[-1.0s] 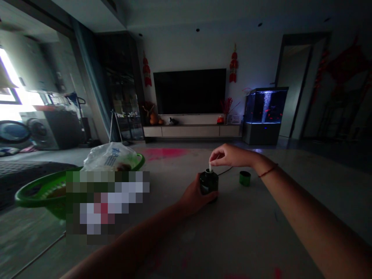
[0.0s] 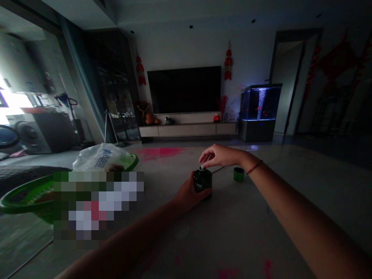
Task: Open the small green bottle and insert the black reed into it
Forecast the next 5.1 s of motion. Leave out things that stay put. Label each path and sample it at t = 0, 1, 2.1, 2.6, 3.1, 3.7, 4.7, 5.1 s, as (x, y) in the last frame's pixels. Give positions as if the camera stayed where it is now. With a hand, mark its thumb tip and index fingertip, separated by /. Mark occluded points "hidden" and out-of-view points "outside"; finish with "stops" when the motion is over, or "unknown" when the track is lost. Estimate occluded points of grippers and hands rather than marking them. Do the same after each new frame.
black reed: (218, 170) hidden (208, 133) (200, 146) (200, 150) (189, 155) stops
left hand: (212, 190)/(202, 175) (211, 191)/(203, 176) (212, 191)/(202, 175) (211, 191)/(202, 176) (211, 191)/(202, 176) (211, 192)/(202, 177) (208, 194)/(204, 182) (196, 198)/(195, 187)
right hand: (204, 167)/(200, 164) (211, 175)/(209, 178) (209, 127)/(210, 126) (202, 154)/(202, 152) (202, 161)/(202, 161) (203, 175)/(201, 168) (200, 188)/(197, 174) (195, 187)/(196, 172)

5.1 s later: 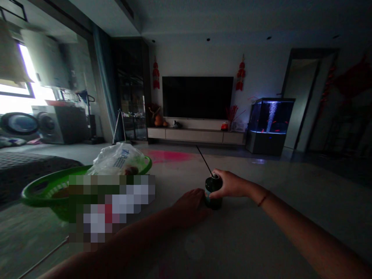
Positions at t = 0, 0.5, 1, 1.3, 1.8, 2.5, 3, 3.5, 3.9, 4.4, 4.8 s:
small green bottle: (213, 193) (212, 187) (211, 189) (209, 186) (210, 180) (208, 175) stops
white wick stick: (216, 177) (213, 172) (211, 174) (211, 171) (211, 166) (210, 162) (211, 161) (211, 160) (210, 161) stops
black reed: (205, 161) (204, 158) (203, 158) (204, 156) (208, 152) (208, 149) (208, 148) (209, 148) (209, 149) stops
left hand: (212, 211)/(209, 198) (208, 206)/(206, 194) (206, 207)/(205, 196) (205, 206)/(204, 191) (206, 204)/(205, 196) (205, 202)/(206, 196) (205, 201)/(206, 196) (205, 203)/(206, 197) stops
right hand: (211, 199)/(211, 182) (209, 205)/(206, 183) (213, 206)/(207, 185) (210, 202)/(208, 182) (208, 193)/(213, 180) (206, 188)/(211, 175) (207, 186)/(212, 175) (208, 185)/(213, 176) (209, 185)/(212, 177) unknown

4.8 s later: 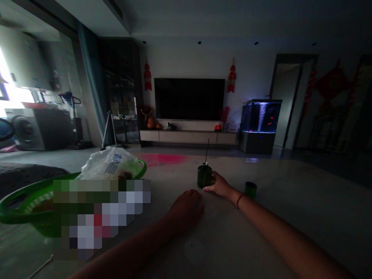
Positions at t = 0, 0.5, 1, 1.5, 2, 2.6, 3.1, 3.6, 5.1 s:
black reed: (208, 150) (213, 151) (216, 153) (216, 156) (216, 156) (212, 153) (208, 155) (204, 155) (218, 152)
right hand: (204, 190)/(207, 176) (206, 189)/(208, 177) (205, 190)/(207, 176) (204, 191)/(206, 175) (205, 191)/(205, 176) (204, 192)/(206, 178) (203, 192)/(205, 179) (203, 191)/(206, 178) (210, 159)/(211, 161)

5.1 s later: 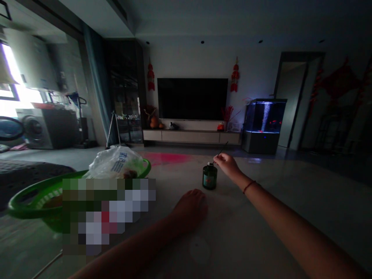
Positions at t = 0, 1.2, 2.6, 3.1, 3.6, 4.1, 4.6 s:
white wick stick: (209, 164) (208, 164) (220, 200) stops
black reed: (221, 151) (218, 156) (219, 150) (219, 150) (219, 150) (218, 150) (213, 154)
left hand: (207, 207)/(207, 200) (206, 207)/(207, 200) (187, 193)/(195, 172) (184, 196)/(201, 176) (188, 193)/(185, 199) stops
right hand: (214, 158)/(215, 160) (208, 187)/(211, 176) (247, 182)/(240, 160) (240, 194)/(220, 178) (225, 186)/(229, 191) (206, 162)/(206, 160) (206, 161)/(205, 161)

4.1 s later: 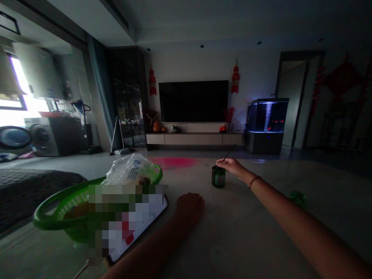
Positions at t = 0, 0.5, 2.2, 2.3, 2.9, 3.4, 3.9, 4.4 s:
small green bottle: (219, 177) (219, 177) (219, 177) (219, 177) (219, 177) (219, 177) (218, 181) (218, 190)
black reed: (229, 153) (225, 157) (260, 195) stops
green bottle cap: (297, 199) (297, 199) (297, 199) (304, 198) (231, 163) (222, 162) (220, 166) (221, 172)
left hand: (202, 198)/(198, 204) (202, 198)/(199, 205) (202, 197)/(198, 203) (202, 197)/(199, 204) (202, 197)/(198, 203) (202, 197)/(198, 204) (202, 197)/(198, 202) (208, 200)/(209, 189)

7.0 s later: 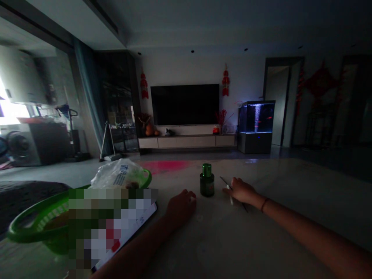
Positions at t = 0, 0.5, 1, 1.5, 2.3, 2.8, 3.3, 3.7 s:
small green bottle: (207, 184) (207, 184) (207, 184) (207, 184) (206, 186) (212, 201) (219, 215) (219, 216)
white wick stick: (230, 195) (230, 182) (232, 186) (232, 186) (232, 186) (232, 186) (232, 186) hidden
black reed: (231, 189) (227, 176) (231, 181) (231, 181) (231, 181) (231, 181) (231, 181) hidden
green bottle cap: (207, 169) (207, 169) (207, 169) (207, 169) (207, 170) (212, 181) (218, 192) (219, 193)
left hand: (194, 199)/(195, 199) (194, 199)/(195, 199) (201, 202)/(196, 208) (193, 170)/(193, 199) (197, 208)/(186, 229) (203, 227)/(193, 237) (201, 226)/(193, 235) (204, 234)/(204, 222)
right hand: (227, 191)/(232, 187) (231, 185)/(231, 186) (241, 195)/(241, 203) (229, 164)/(237, 188) (200, 183)/(206, 174) (205, 199)/(211, 187) (211, 219)/(217, 197) (219, 186)/(220, 171)

